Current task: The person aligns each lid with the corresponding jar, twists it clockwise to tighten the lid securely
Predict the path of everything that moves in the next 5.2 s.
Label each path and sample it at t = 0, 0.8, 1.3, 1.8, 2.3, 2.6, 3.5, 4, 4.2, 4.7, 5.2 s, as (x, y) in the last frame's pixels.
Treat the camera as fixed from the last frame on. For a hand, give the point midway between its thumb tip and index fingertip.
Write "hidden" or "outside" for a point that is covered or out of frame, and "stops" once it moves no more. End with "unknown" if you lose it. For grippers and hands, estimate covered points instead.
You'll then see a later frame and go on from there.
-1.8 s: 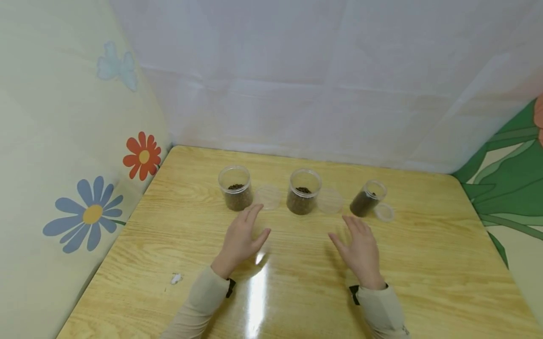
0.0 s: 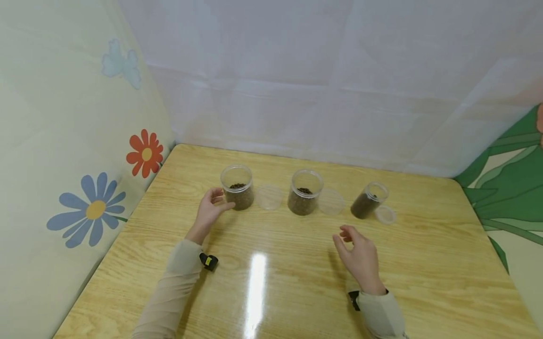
left hand: (229, 197) (233, 191) (235, 189) stops
right hand: (341, 234) (341, 235) (338, 236) (322, 232) (302, 227) (295, 222) (275, 209) (266, 202) (265, 198) stops

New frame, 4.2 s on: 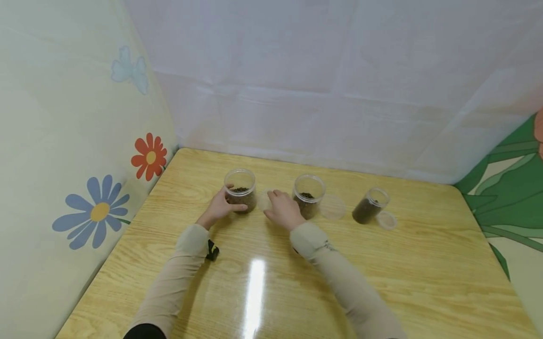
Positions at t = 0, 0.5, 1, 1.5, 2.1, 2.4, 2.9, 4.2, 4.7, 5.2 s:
wide clear plastic lid: (268, 202) (268, 202) (267, 201) (267, 201) (267, 204) (265, 203) (265, 201) (264, 190) (264, 194) (271, 200)
right hand: (268, 202) (266, 200) (265, 200) (263, 202) (262, 204) (261, 204) (260, 201) (259, 188) (261, 191) (270, 199)

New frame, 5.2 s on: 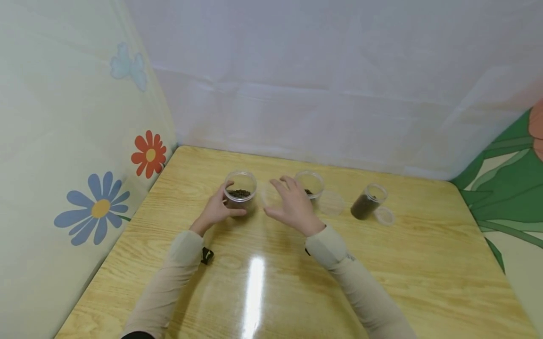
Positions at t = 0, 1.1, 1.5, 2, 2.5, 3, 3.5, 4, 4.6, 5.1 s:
wide clear jar of dark beans: (241, 192) (250, 203) (254, 206) (259, 211) (268, 218) (276, 223) (280, 227) (284, 231) stops
wide clear plastic lid: (271, 196) (297, 218) (307, 224) (318, 231) (323, 236) (327, 242) (327, 243) (328, 244) (329, 241) (331, 239)
left hand: (240, 196) (251, 207) (255, 211) (260, 217) (268, 223) (275, 228) (279, 231) (284, 234) stops
right hand: (270, 194) (291, 216) (302, 222) (316, 231) (322, 235) (325, 241) (327, 243) (327, 242) (326, 240) (329, 237)

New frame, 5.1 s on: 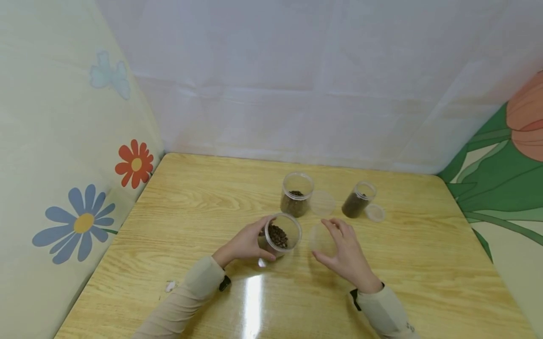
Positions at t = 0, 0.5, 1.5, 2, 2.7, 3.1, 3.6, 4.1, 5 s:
wide clear plastic lid: (323, 240) (324, 239) (313, 234) (303, 234) (301, 234) (300, 235) (302, 236) stops
left hand: (279, 239) (280, 238) (284, 241) (285, 241) stops
right hand: (321, 238) (322, 238) (307, 234) (297, 235) (294, 235) (295, 236) (297, 237) (300, 235) (302, 242)

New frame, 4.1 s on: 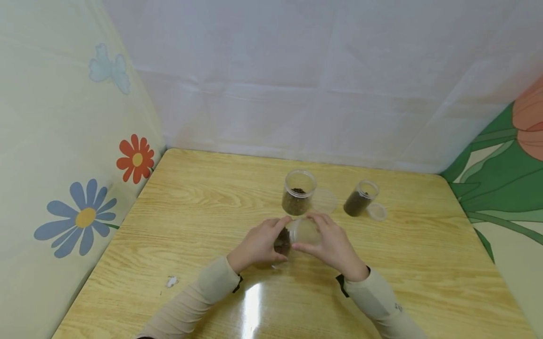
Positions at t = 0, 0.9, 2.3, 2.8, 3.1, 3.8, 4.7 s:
right hand: (302, 232) (304, 240) (306, 234) (309, 241) (306, 244) (307, 237) (307, 247)

